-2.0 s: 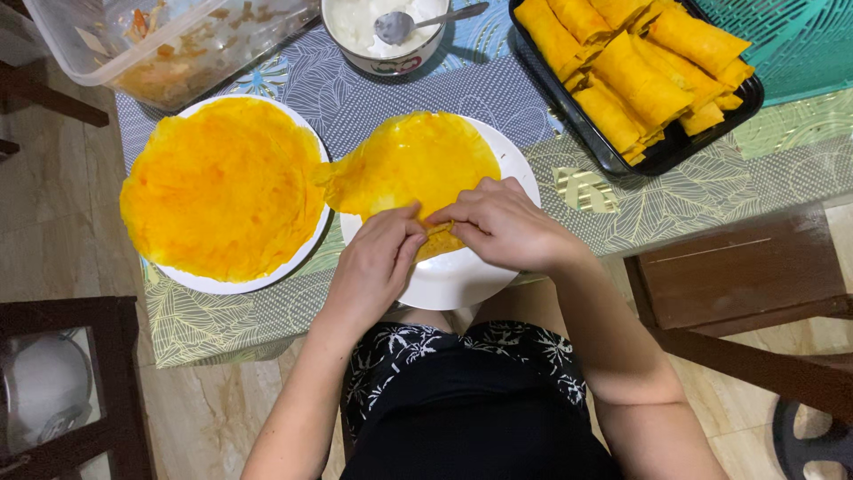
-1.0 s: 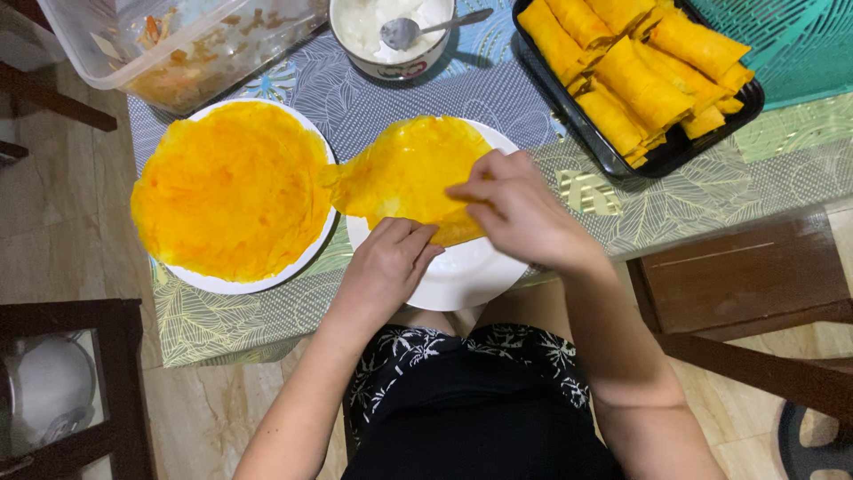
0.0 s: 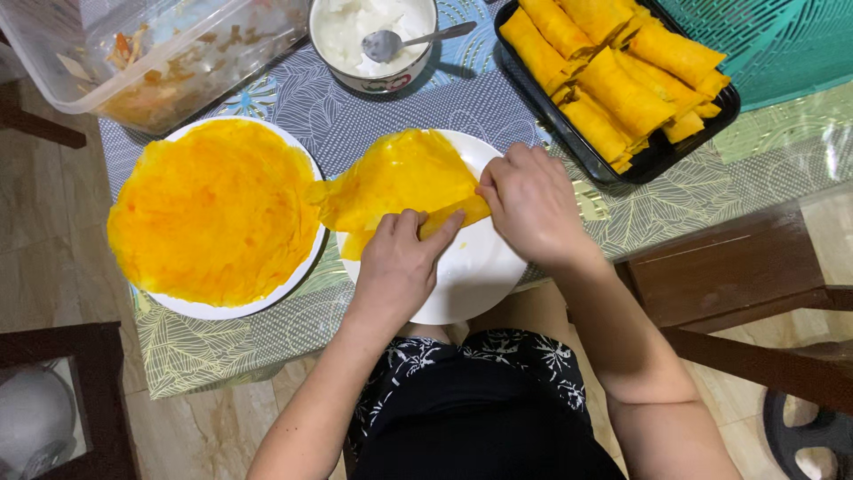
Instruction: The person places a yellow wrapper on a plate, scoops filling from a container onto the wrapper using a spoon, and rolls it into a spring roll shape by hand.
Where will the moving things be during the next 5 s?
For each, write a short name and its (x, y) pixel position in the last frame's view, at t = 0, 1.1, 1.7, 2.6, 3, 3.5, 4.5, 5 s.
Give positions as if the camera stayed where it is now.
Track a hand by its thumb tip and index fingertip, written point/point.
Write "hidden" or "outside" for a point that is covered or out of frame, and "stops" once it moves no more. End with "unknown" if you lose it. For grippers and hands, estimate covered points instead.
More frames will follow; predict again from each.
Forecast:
left hand: (428, 251)/(461, 212) (434, 239)/(431, 214) (355, 206)/(337, 194) (394, 242)/(371, 227) (398, 232)/(360, 199) (397, 265)/(377, 241) (425, 237)/(407, 206) (409, 245)/(405, 216)
right hand: (483, 187)/(490, 184) (460, 202)/(450, 183) (454, 230)/(405, 221) (456, 223)/(402, 219) (447, 231)/(407, 222) (449, 229)/(415, 221) (448, 234)/(426, 227) (445, 243)/(415, 210)

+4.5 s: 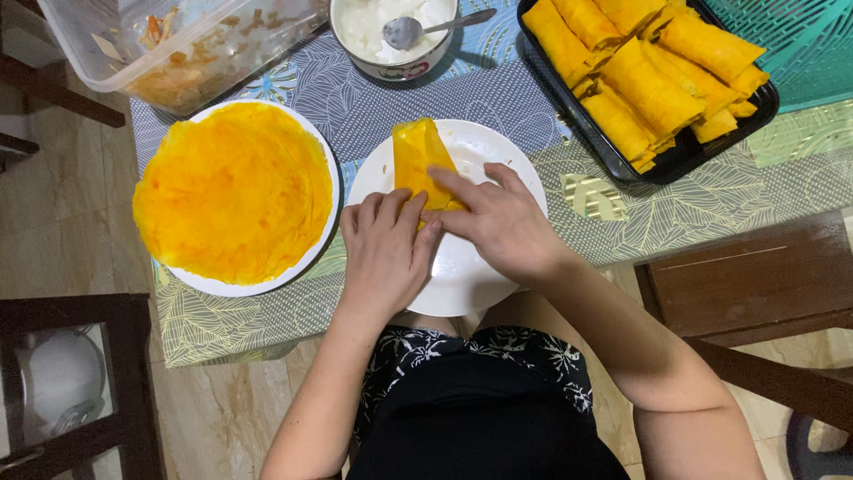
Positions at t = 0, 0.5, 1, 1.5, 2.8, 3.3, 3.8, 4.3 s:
metal spoon: (428, 29) (428, 29) (428, 29) (428, 29) (428, 29) outside outside (443, 155)
left hand: (436, 227)/(420, 196) (419, 234)/(417, 206) (411, 199)/(402, 195) (423, 213)/(414, 183) (431, 223)/(431, 196) stops
right hand: (459, 226)/(437, 218) (455, 234)/(427, 200) (440, 192)/(432, 176) (446, 165)/(437, 162) (469, 82)/(484, 54) outside outside (506, 171)/(492, 161)

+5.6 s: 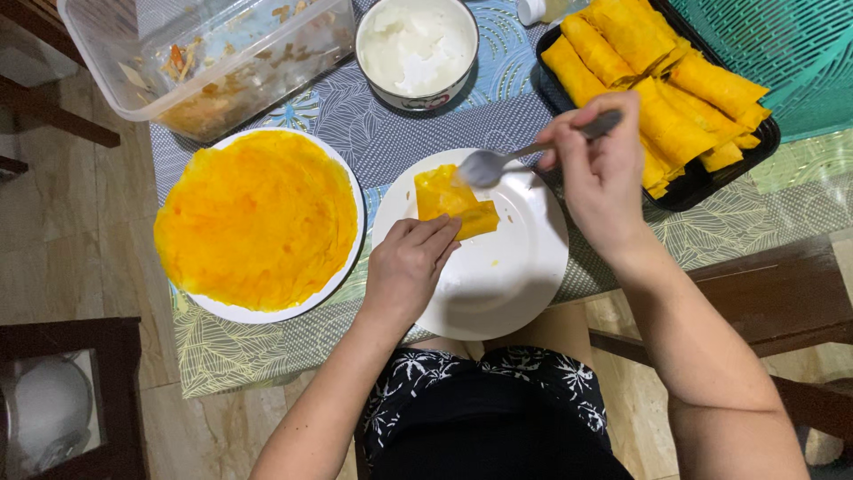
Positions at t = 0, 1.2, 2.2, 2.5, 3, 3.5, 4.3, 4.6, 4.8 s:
metal spoon: (524, 152) (453, 47) (485, 197) (488, 204) (503, 183) (501, 192) (514, 171) (486, 170) (494, 148)
right hand: (565, 128)/(583, 127) (478, 10)/outside (522, 221)/(539, 222) (506, 246)/(517, 243) (546, 174)/(562, 162) (506, 238)/(509, 233) (548, 140)/(568, 130) (517, 140)/(534, 131) (534, 116)/(551, 108)

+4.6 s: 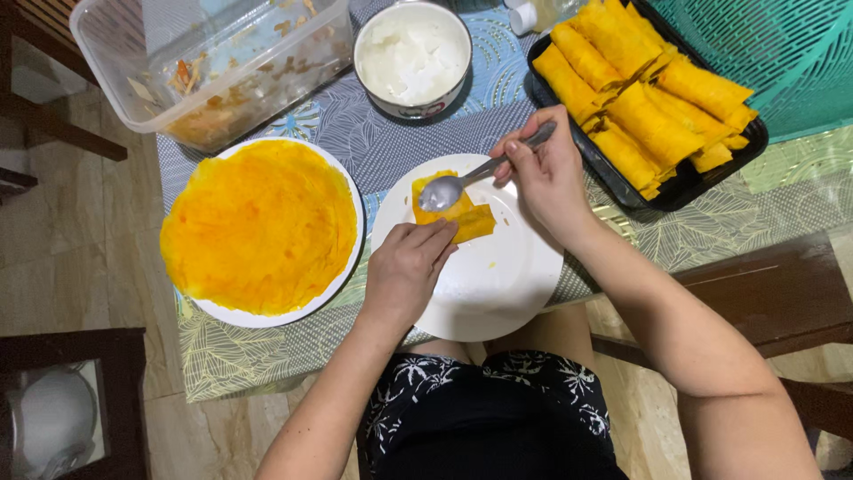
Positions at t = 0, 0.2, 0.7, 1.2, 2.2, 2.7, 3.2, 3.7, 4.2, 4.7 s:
yellow wrapper / spring roll: (450, 215) (450, 215) (451, 215) (447, 210) (447, 207) (456, 218) (452, 216) (453, 237) (455, 234) (449, 231)
metal spoon: (480, 171) (488, 149) (479, 161) (507, 145) (525, 154) (487, 47) (441, 78) stops
left hand: (454, 250)/(452, 225) (454, 249)/(452, 226) (454, 248)/(452, 225) (451, 247)/(449, 224) (451, 249)/(451, 227) (456, 257)/(456, 234) (456, 251)/(456, 231) (448, 258)/(441, 250) (450, 270)/(449, 248) (450, 260)/(448, 240)
right hand: (510, 141)/(526, 132) (526, 118)/(543, 110) (507, 133)/(521, 123) (540, 126)/(557, 127) (567, 121)/(584, 119) (547, 32)/(564, 25) (477, 269)/(465, 232) (476, 262)/(475, 252) (482, 243)/(469, 238) (467, 252)/(459, 230)

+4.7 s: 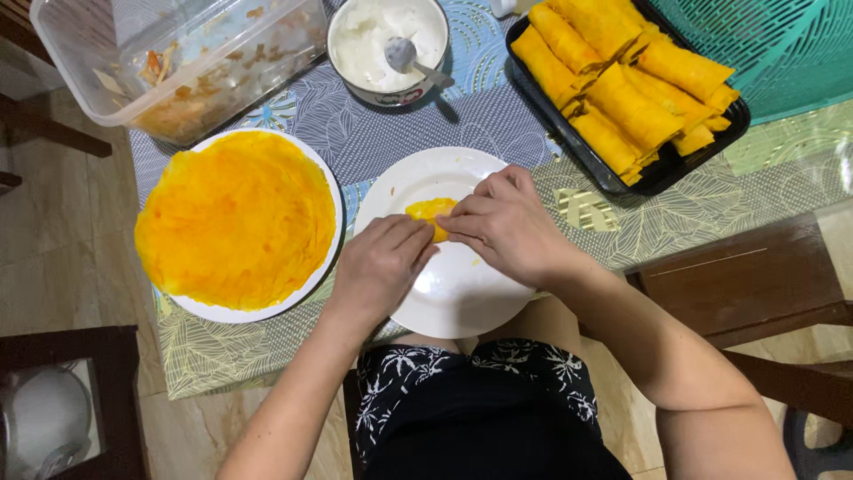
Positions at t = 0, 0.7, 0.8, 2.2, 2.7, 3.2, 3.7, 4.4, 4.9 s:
yellow wrapper / spring roll: (433, 219) (428, 208) (431, 207) (455, 193) (427, 164) (420, 166) (419, 167) (344, 130) (329, 129)
left hand: (435, 247)/(432, 228) (427, 206)/(421, 195) (431, 222)/(424, 199) (443, 201)/(459, 195) (428, 178)/(430, 160) (431, 180)/(421, 153) (432, 181)/(421, 156) (355, 141)/(340, 118) (333, 135)/(321, 119)
right hand: (452, 239)/(443, 217) (449, 220)/(447, 199) (450, 214)/(445, 195) (478, 175)/(463, 131) (471, 202)/(477, 149) (461, 198)/(465, 188) (457, 199)/(456, 184) (477, 99)/(484, 96) (378, 156)/(364, 105)

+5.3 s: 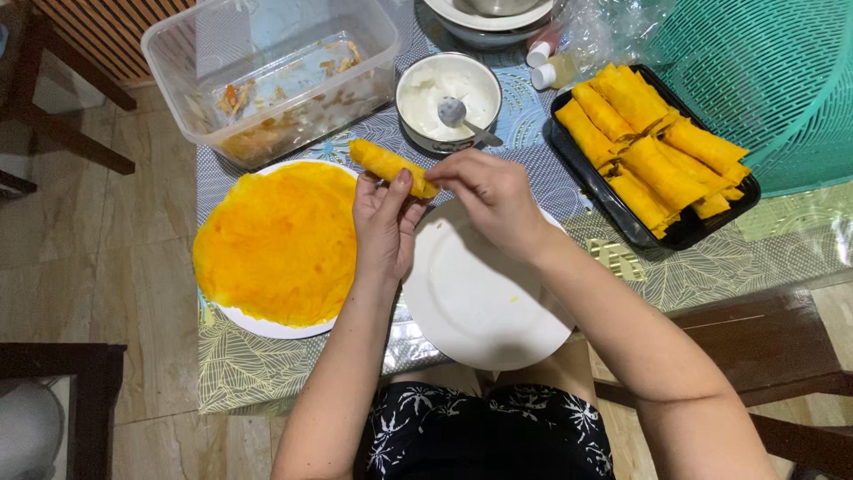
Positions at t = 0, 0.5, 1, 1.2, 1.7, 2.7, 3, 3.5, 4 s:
yellow wrapper / spring roll: (393, 168) (403, 170) (412, 177) (436, 182) (488, 219) (696, 152) stops
round yellow wrapper: (281, 244) (281, 244) (281, 244) (281, 244) (281, 244) (281, 244) (281, 244) (295, 233) (229, 238)
left hand: (403, 174)/(389, 159) (417, 182)/(391, 152) (424, 189)/(411, 156) (435, 201)/(443, 163) (473, 232)/(447, 151) (465, 203)/(465, 176) (388, 256)/(371, 224) (332, 252)/(326, 248) (160, 246)/(172, 242)
right hand: (445, 184)/(436, 172) (447, 182)/(443, 167) (475, 209)/(463, 197) (466, 189)/(472, 148) (516, 232)/(510, 199) (609, 168)/(621, 136) (474, 187)/(473, 155) (438, 201)/(426, 178) (374, 272)/(372, 267)

